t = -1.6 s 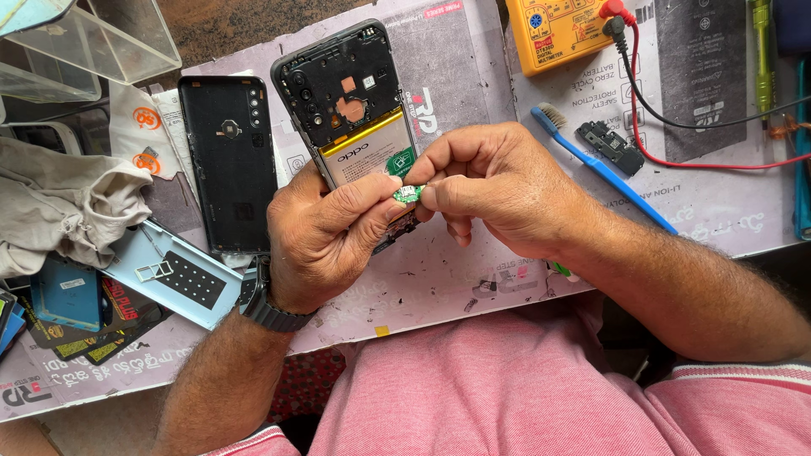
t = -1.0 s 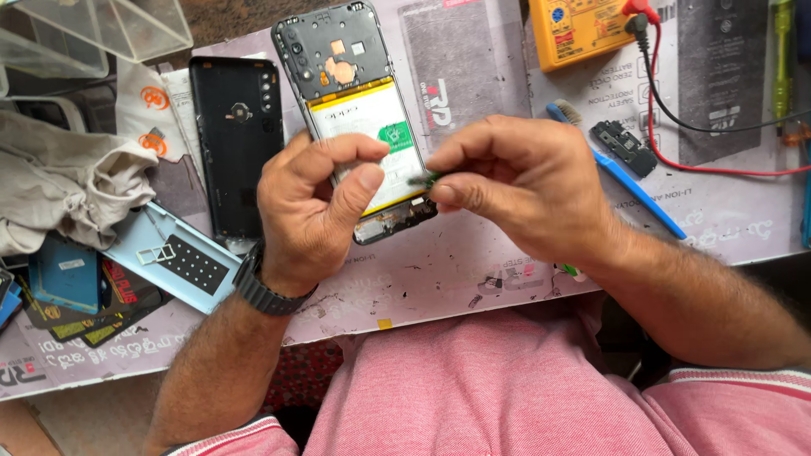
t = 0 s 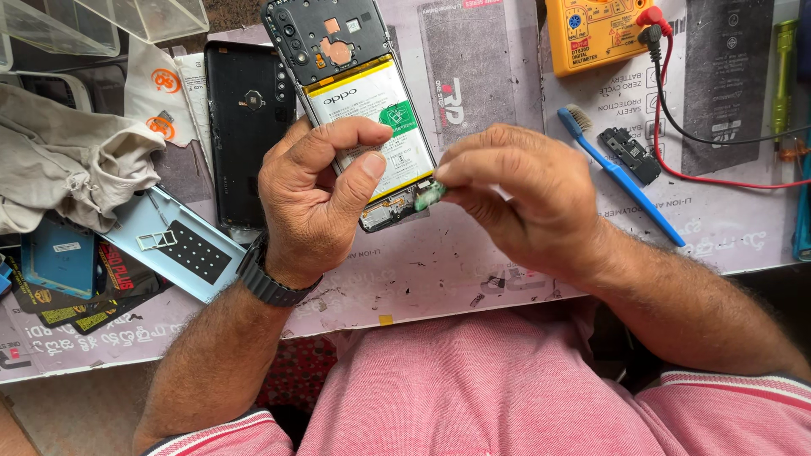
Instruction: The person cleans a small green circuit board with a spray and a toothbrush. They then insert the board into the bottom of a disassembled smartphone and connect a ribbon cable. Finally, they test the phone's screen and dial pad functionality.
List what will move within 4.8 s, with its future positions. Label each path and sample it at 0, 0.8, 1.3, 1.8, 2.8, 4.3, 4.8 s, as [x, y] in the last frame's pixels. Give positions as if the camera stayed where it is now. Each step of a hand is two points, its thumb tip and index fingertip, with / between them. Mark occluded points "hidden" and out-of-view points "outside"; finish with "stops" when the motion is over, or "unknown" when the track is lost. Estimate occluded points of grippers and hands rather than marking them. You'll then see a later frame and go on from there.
opened Oppo smartphone with exposed battery: [351, 104] [365, 106] [366, 107] [369, 107] [369, 105] [377, 112] [366, 106]
small green circuit board: [430, 195] [427, 159] [421, 163] [420, 166] [422, 164] [425, 167] [424, 160]
left hand: [378, 161]/[379, 137] [390, 171]/[391, 145] [406, 178]/[400, 146] [408, 178]/[399, 147] [406, 175]/[401, 149] [405, 176]/[401, 151] [384, 159]/[388, 143]
right hand: [438, 196]/[445, 170] [459, 166]/[439, 145] [448, 166]/[429, 155] [448, 166]/[430, 160] [450, 164]/[433, 160] [455, 167]/[436, 159] [453, 167]/[436, 151]

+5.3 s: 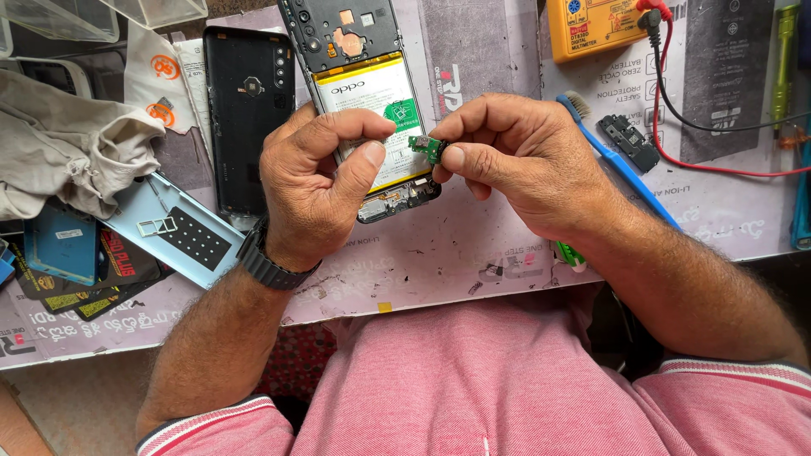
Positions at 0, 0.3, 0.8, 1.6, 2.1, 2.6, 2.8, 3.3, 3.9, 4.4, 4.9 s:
opened Oppo smartphone with exposed battery: [360, 92] [360, 92] [356, 93] [352, 89] [349, 90] [319, 87] [325, 87] [360, 100] [369, 101] [374, 108] [372, 109]
small green circuit board: [427, 147] [429, 148] [433, 143] [436, 157] [439, 145] [433, 149] [427, 151] [420, 158] [424, 166] stops
left hand: [376, 146]/[381, 128] [375, 147]/[381, 129] [372, 147]/[378, 130] [368, 143]/[375, 128] [368, 145]/[375, 127] [346, 138]/[349, 120] [353, 141]/[354, 122] [408, 168]/[393, 136] [417, 175]/[400, 139] [416, 177]/[407, 145] [404, 171]/[400, 147]
right hand: [451, 157]/[437, 141] [454, 157]/[440, 142] [460, 149]/[449, 142] [464, 162]/[457, 152] [465, 149]/[458, 144] [460, 150]/[455, 143] [453, 150]/[447, 145] [445, 156]/[433, 152] [444, 169]/[426, 165] [439, 174]/[429, 173] [446, 160]/[421, 163]

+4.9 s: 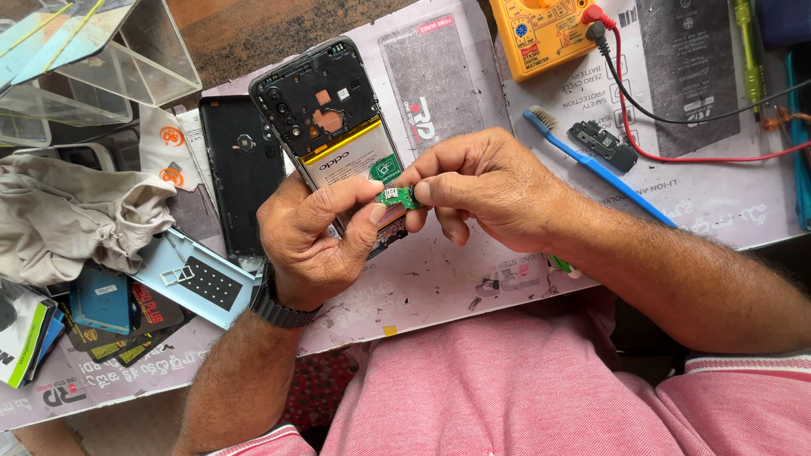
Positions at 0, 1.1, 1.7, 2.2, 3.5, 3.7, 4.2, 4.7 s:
opened Oppo smartphone with exposed battery: [340, 151] [303, 130] [278, 125] [280, 123] [282, 125] stops
small green circuit board: [398, 196] [405, 199] [400, 202] [413, 228] [404, 205] stops
left hand: [378, 203]/[370, 183] [332, 178]/[332, 154] [333, 185]/[314, 148] [330, 179]/[311, 141] [337, 185]/[319, 149] stops
right hand: [420, 188]/[398, 192] [424, 189]/[408, 171] [422, 201]/[410, 171] [430, 230]/[381, 207] [420, 216]/[417, 187] [422, 216]/[418, 188] [424, 213]/[418, 182] [427, 208]/[420, 177]

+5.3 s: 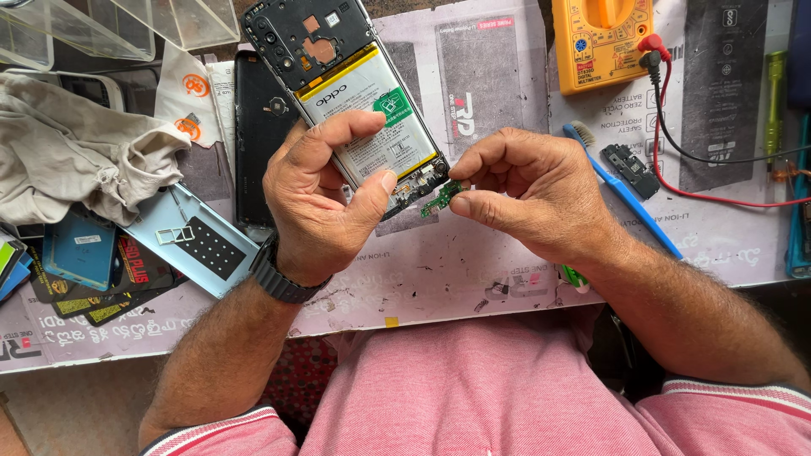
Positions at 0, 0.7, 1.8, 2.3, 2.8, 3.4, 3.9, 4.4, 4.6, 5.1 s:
small green circuit board: [441, 199] [441, 201] [438, 205] [428, 196] [426, 195] [421, 196] [420, 195] [417, 196] [416, 198] [439, 188]
left hand: [386, 174]/[375, 121] [387, 176]/[378, 126] [392, 191]/[397, 146] [395, 191]/[398, 150] [392, 191]/[399, 149] [393, 192]/[400, 150] [392, 191]/[399, 148] [389, 190]/[398, 146] [386, 188]/[394, 144] [387, 183]/[384, 135]
right hand: [462, 206]/[459, 177] [462, 207]/[459, 177] [460, 212]/[455, 183] [451, 208]/[449, 175] [449, 205]/[448, 170] [443, 207]/[445, 170] [442, 207]/[441, 168] [439, 209]/[437, 173] [437, 210]/[438, 179] [466, 168]/[463, 186]

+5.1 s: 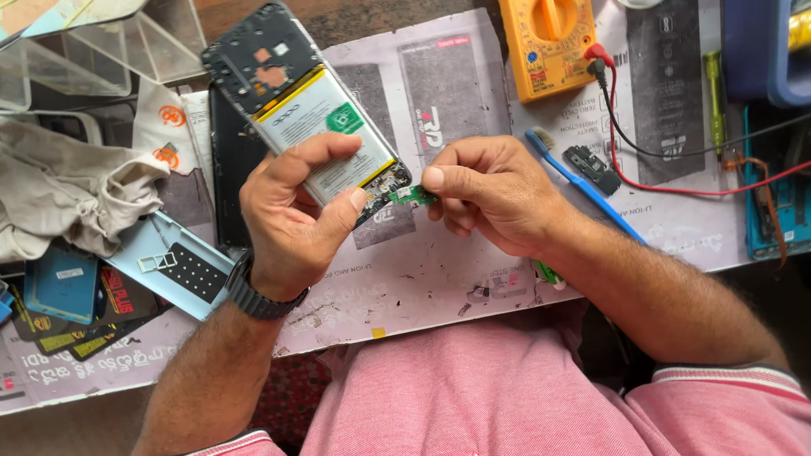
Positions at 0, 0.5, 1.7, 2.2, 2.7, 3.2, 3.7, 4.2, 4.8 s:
opened Oppo smartphone with exposed battery: [304, 117] [315, 112] [334, 131] [337, 130] [336, 130] [336, 131] [332, 131] [330, 128] [338, 132]
left hand: [358, 193]/[350, 148] [386, 200]/[372, 155] [395, 199]/[389, 184] [394, 199]/[388, 184] [393, 197]/[387, 181] [393, 199]/[387, 184] [373, 190]/[377, 175] [368, 187]/[375, 175] [389, 203]/[384, 183]
right hand: [434, 173]/[434, 191] [430, 167]/[430, 187] [416, 197]/[421, 192] [418, 202]/[420, 195] [413, 205]/[420, 191] [415, 202]/[420, 194] [425, 183]/[422, 190] [425, 181]/[424, 190] [423, 188]/[422, 200]

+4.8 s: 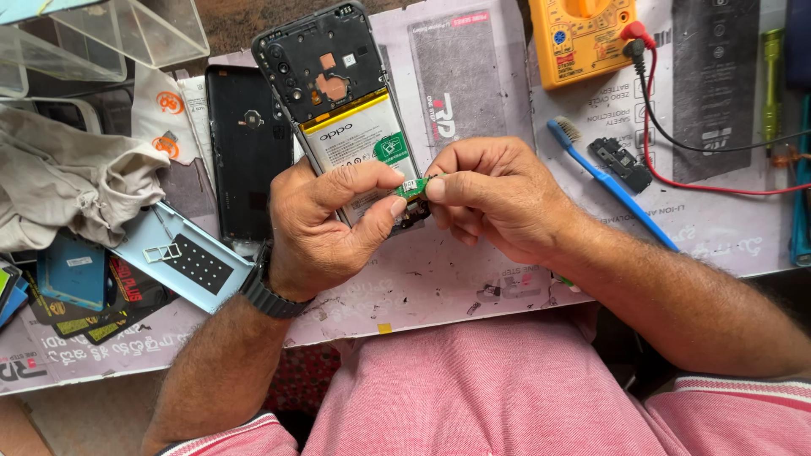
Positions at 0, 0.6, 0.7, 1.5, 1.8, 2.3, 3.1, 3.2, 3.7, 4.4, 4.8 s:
opened Oppo smartphone with exposed battery: [345, 125] [344, 122] [344, 122] [341, 120] [340, 119] [339, 120] [308, 104] [309, 103] [308, 99] [316, 103] [317, 102]
left hand: [399, 201]/[394, 180] [399, 201]/[396, 179] [398, 201]/[395, 179] [398, 197]/[393, 177] [399, 195]/[395, 177] [386, 192]/[383, 164] [379, 174]/[366, 135] [380, 175]/[369, 135] [383, 175]/[371, 134] [387, 178]/[375, 139] [386, 179]/[376, 139]
right hand: [437, 185]/[435, 197] [436, 186]/[438, 201] [437, 187]/[439, 202] [446, 169]/[435, 185] [444, 172]/[432, 183] [447, 195]/[434, 177] [434, 202]/[430, 164] [434, 201]/[431, 163] [428, 196]/[427, 163] stops

